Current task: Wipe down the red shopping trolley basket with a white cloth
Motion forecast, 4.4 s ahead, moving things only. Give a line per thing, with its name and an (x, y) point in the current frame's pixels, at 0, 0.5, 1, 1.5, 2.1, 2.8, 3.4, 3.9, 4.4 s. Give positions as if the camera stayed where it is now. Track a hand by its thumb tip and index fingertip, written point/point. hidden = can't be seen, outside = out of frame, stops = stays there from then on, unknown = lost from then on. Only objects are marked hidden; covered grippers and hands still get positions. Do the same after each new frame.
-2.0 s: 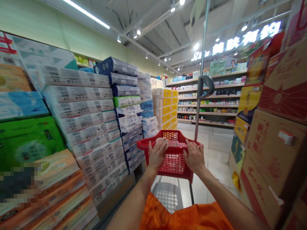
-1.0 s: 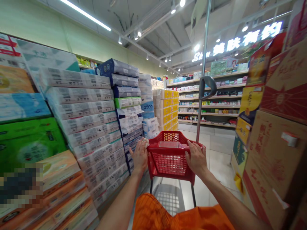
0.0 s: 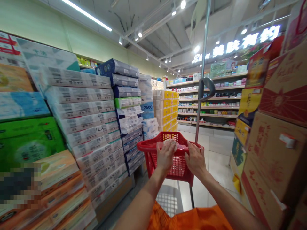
red shopping trolley: (171, 157) (171, 157) (172, 158) (171, 160) (174, 159) (178, 155) (182, 160) (183, 157) (182, 159)
white cloth: (173, 144) (177, 144) (185, 145) (194, 145) (188, 144) (202, 145) (201, 151) (188, 153) (187, 151)
left hand: (172, 150)/(176, 144) (168, 157)/(164, 145) (168, 153)/(167, 145) (168, 154)/(165, 145) (162, 152)/(158, 147) (183, 165)/(182, 151) (186, 168)/(188, 154) (173, 171)/(173, 156) (151, 172)/(150, 159)
right hand: (188, 152)/(188, 142) (181, 149)/(175, 145) (190, 151)/(184, 143) (192, 149)/(189, 144) (190, 148)/(187, 142) (206, 149)/(201, 146) (206, 157)/(199, 151) (197, 157)/(189, 151) (189, 158)/(182, 151)

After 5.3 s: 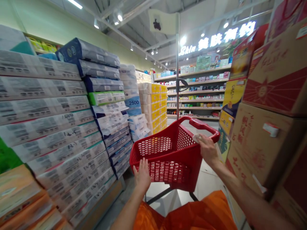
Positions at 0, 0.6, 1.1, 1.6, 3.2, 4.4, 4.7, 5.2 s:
white cloth: (197, 139) (197, 152) (170, 175) (136, 178) (174, 171) (186, 167) (164, 159) (138, 181)
left hand: (145, 176)/(147, 160) (158, 178)/(158, 163) (147, 188)/(148, 170) (125, 201)/(126, 181) (172, 183)/(168, 167) (162, 178)/(163, 165) (151, 183)/(151, 169) (128, 196)/(128, 180)
right hand: (202, 144)/(195, 137) (204, 163)/(196, 155) (173, 176)/(164, 171) (137, 184)/(132, 180) (180, 175)/(174, 169) (194, 166)/(185, 160) (170, 165)/(161, 160) (140, 182)/(132, 182)

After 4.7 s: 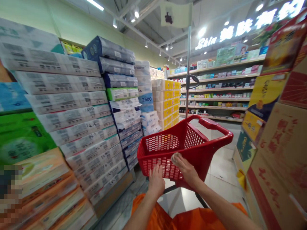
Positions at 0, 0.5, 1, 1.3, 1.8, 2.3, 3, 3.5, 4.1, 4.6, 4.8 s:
white cloth: (176, 158) (148, 176) (151, 174) (151, 169) (146, 174) (165, 154) (183, 160) (204, 148) (211, 139) (218, 133) (192, 142)
left hand: (160, 180)/(161, 166) (139, 189)/(139, 173) (152, 178)/(152, 172) (154, 175)/(155, 172) (140, 182)/(140, 174) (155, 176)/(155, 166) (175, 176)/(176, 162) (185, 175)/(186, 160) (175, 163)/(173, 150) (161, 168)/(161, 154) (160, 169)/(160, 154)
right hand: (181, 165)/(173, 159) (150, 177)/(143, 176) (157, 178)/(150, 174) (156, 176)/(150, 166) (150, 177)/(143, 173) (171, 165)/(163, 159) (188, 168)/(181, 162) (211, 161)/(203, 153) (223, 145)/(212, 139) (213, 137)/(209, 134) (197, 144)/(191, 141)

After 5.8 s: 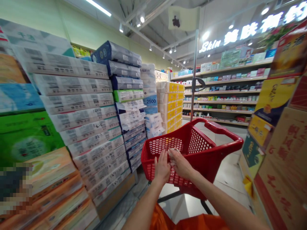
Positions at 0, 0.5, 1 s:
white cloth: (171, 154) (164, 159) (162, 162)
left hand: (166, 164)/(166, 152) (161, 161)/(164, 157) (162, 164)/(165, 161)
right hand: (175, 164)/(168, 151) (191, 162)/(183, 152) (189, 166)/(183, 157)

